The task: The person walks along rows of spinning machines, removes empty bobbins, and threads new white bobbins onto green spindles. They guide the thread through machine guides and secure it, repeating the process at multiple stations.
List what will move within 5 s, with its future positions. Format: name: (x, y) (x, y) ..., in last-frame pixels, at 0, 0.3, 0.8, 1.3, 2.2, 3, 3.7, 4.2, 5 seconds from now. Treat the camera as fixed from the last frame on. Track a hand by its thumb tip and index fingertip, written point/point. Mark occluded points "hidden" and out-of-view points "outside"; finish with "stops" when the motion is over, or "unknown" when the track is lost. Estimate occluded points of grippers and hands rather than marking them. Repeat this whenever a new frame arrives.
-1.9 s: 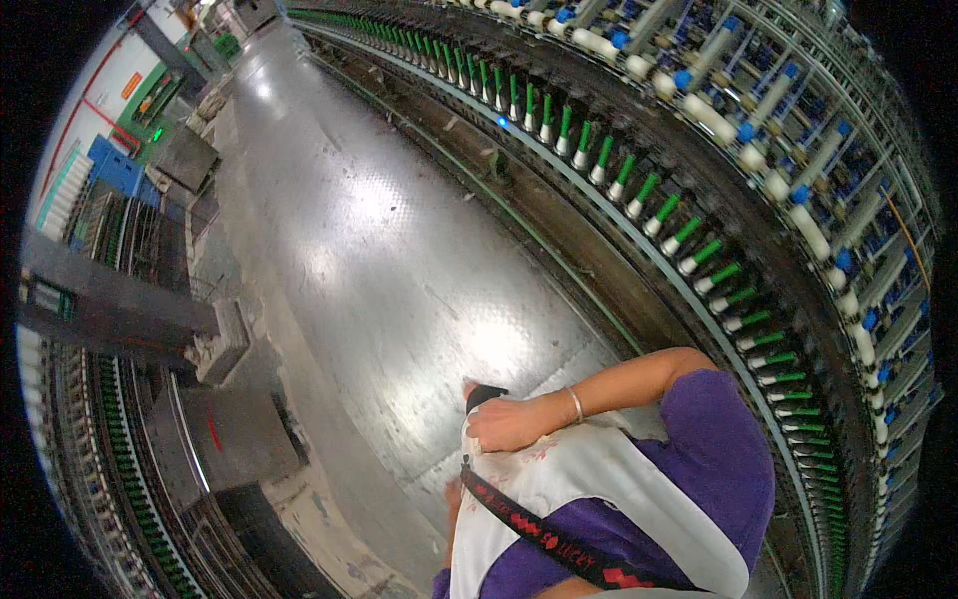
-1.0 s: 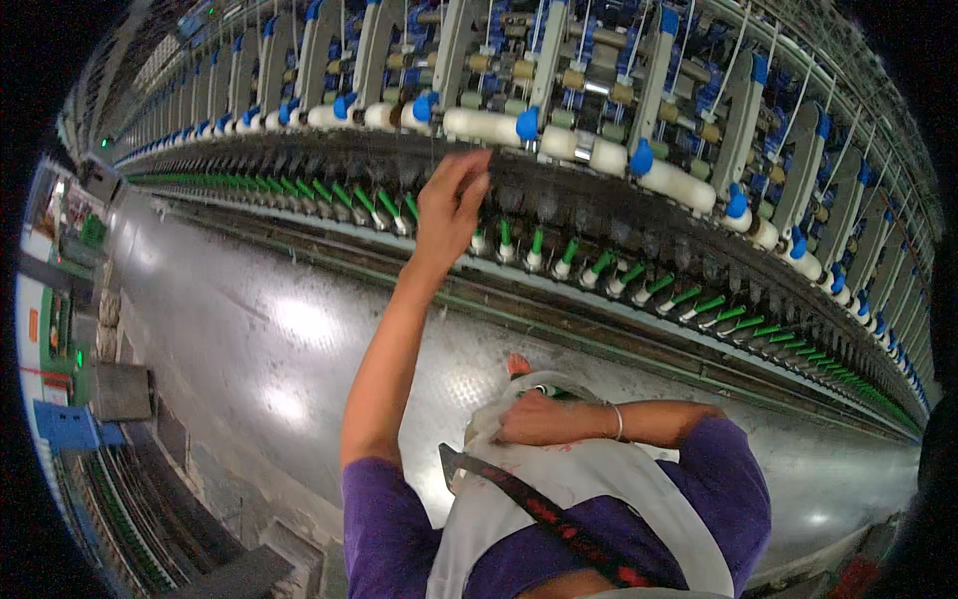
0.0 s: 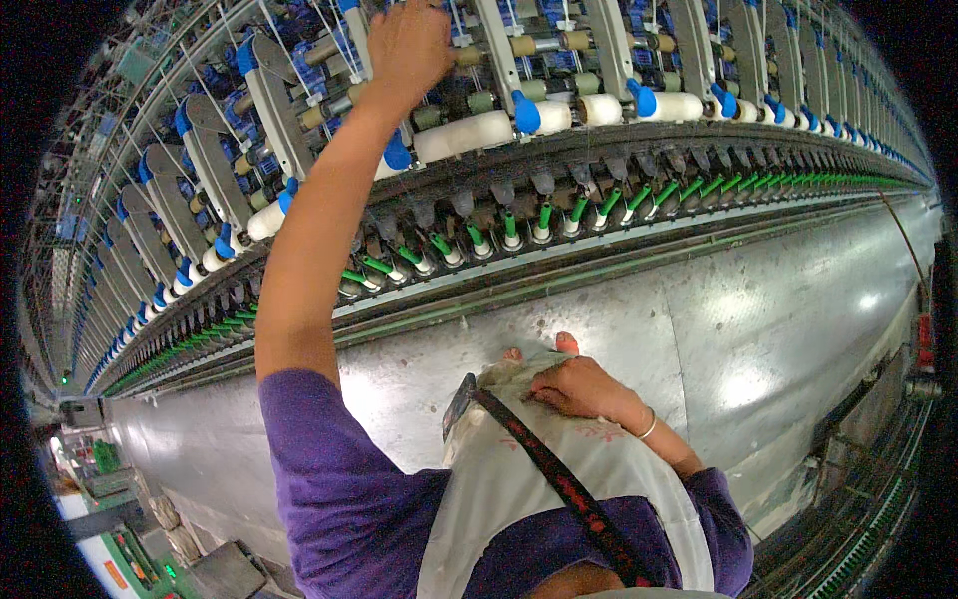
left hand: (443, 50)/(435, 29) (450, 67)/(433, 61) (490, 291)/(484, 285) (492, 299)/(490, 288) (465, 160)/(468, 156) (473, 382)/(477, 382) (504, 300)/(511, 282) (511, 304)/(514, 290) (505, 204)/(487, 192)
right hand: (539, 396)/(545, 392) (555, 386)/(556, 383) (546, 205)/(538, 210) (488, 134)/(479, 138) (503, 186)/(499, 192) (489, 154)/(489, 150) (511, 184)/(513, 184) (532, 322)/(527, 323) (563, 418)/(565, 418)

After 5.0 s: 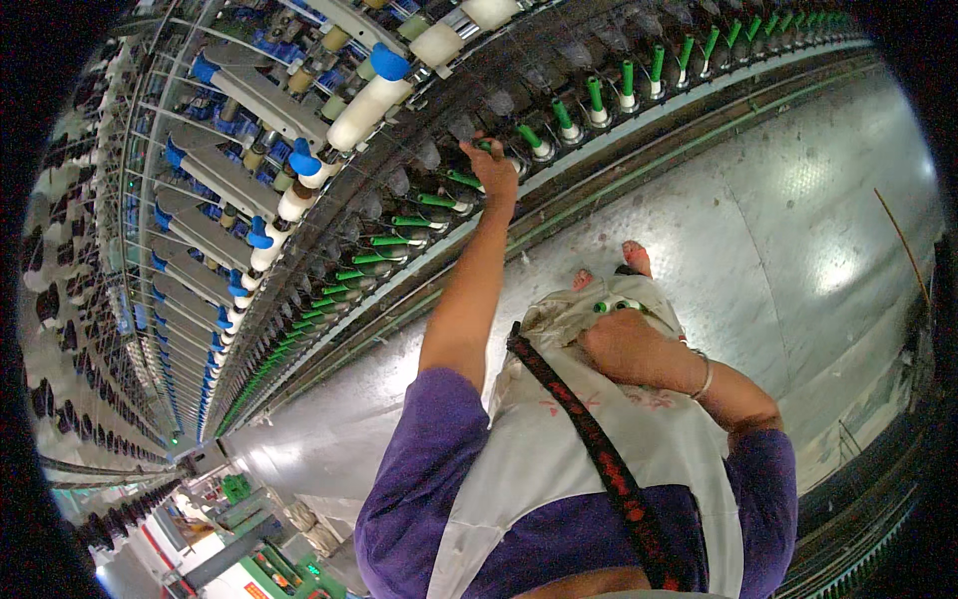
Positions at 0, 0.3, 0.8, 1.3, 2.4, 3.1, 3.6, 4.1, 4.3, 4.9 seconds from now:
green bobbin with white yarn: (493, 151) (435, 186) (464, 204) (466, 205) (390, 354) (400, 351) (402, 316) (470, 145) (480, 145) (494, 162)
left hand: (487, 137)/(465, 132) (380, 185)/(382, 178) (433, 220)/(403, 201) (448, 220)/(422, 210) (390, 348)/(389, 346) (406, 347)/(399, 344) (403, 310)/(396, 307) (486, 143)/(477, 139) (491, 143)/(485, 137) (447, 160)/(394, 139)
right hand: (596, 354)/(601, 353) (576, 338)/(578, 331) (571, 264)/(573, 256) (535, 210)/(529, 200) (549, 203)/(547, 183) (554, 220)/(537, 190) (537, 177)/(529, 167) (570, 207)/(571, 206) (554, 172)/(562, 181) (477, 117)/(476, 122)

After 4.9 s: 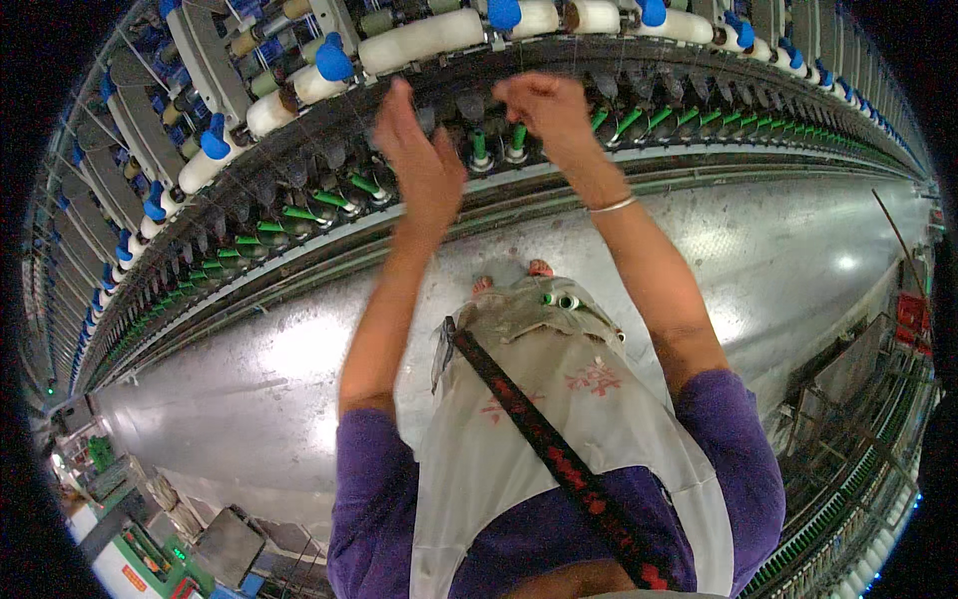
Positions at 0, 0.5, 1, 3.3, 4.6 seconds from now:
white double-ended clearer roller: (504, 19) (361, 62) (457, 158) hidden hidden
left hand: (448, 130)/(411, 85) (453, 39)/(448, 1) (489, 163)/(494, 143) (810, 205)/(811, 205) (861, 188)/(859, 187)
right hand: (502, 100)/(497, 104) (520, 119)/(526, 118) (470, 23)/(476, 26) (747, 327)/(745, 331) (873, 257)/(872, 258)

